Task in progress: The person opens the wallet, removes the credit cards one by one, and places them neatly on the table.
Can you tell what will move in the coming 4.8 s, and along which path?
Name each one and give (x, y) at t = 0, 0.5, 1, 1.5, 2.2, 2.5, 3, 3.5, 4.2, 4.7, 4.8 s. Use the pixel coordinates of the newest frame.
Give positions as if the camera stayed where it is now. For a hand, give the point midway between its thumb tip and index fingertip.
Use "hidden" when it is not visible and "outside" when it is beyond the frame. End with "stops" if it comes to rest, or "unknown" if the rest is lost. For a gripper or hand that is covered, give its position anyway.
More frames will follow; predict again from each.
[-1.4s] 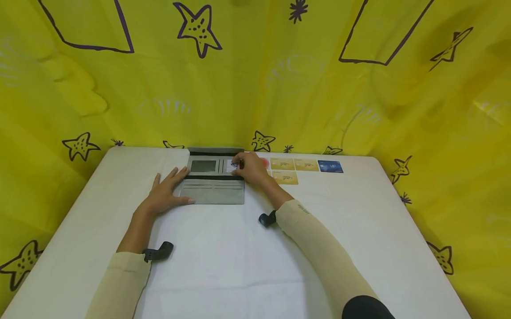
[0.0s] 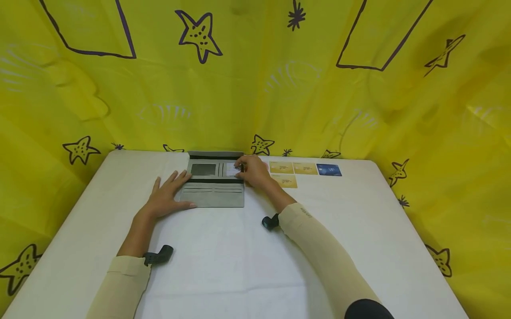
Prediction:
white card with blue emblem: (232, 169) (233, 170) (235, 170) (242, 170) (251, 169) (256, 170) (263, 172) (271, 172) (283, 172) (290, 173) (291, 173)
right hand: (238, 171) (238, 171) (245, 171) (252, 171) (260, 173) (265, 173) (273, 175) (281, 175) (293, 175) (299, 176) (301, 176)

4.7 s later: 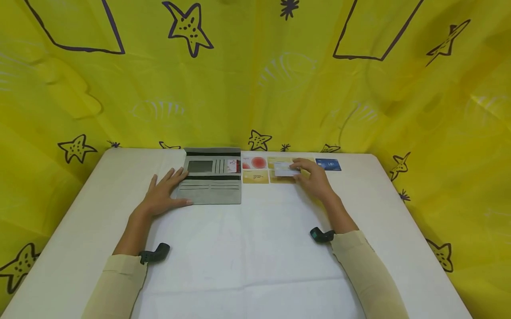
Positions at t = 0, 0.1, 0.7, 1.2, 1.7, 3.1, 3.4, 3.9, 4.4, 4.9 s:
white card with blue emblem: (287, 169) (289, 169) (299, 171) (306, 171) (309, 175) stops
right hand: (297, 172) (299, 172) (309, 174) (315, 174) (320, 177) stops

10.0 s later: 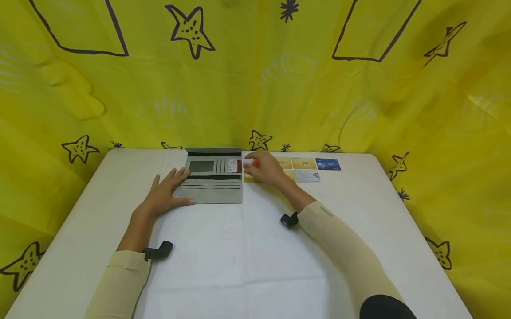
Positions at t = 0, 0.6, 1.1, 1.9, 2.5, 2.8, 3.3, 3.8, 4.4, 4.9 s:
pale pink card: (233, 166) (233, 166) (233, 165) (233, 165) (233, 165) (233, 165) (235, 165) (236, 165) (240, 165) (248, 165)
right hand: (249, 164) (240, 165) (237, 167) (236, 167) (237, 167) (237, 167) (239, 167) (244, 167) (249, 167) (257, 167)

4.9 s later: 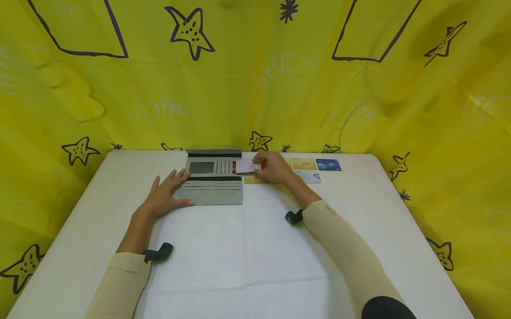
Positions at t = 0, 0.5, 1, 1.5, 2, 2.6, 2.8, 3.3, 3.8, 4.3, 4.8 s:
pale pink card: (248, 166) (253, 165) (259, 168) (266, 169) (272, 170) (281, 171) (283, 171) (290, 172) (300, 174) (310, 175) (320, 175)
right hand: (257, 168) (263, 168) (269, 170) (277, 172) (283, 172) (291, 173) (293, 174) (300, 176) (310, 178) (321, 179) (332, 179)

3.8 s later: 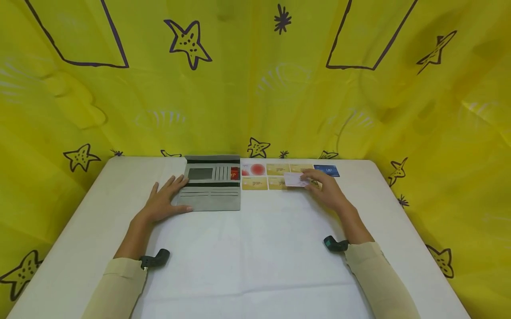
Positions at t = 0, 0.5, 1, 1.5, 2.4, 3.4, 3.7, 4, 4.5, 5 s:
pale pink card: (298, 179) (307, 180) (317, 180) (327, 180) (330, 184) stops
right hand: (307, 183) (318, 184) (329, 184) (339, 184) stops

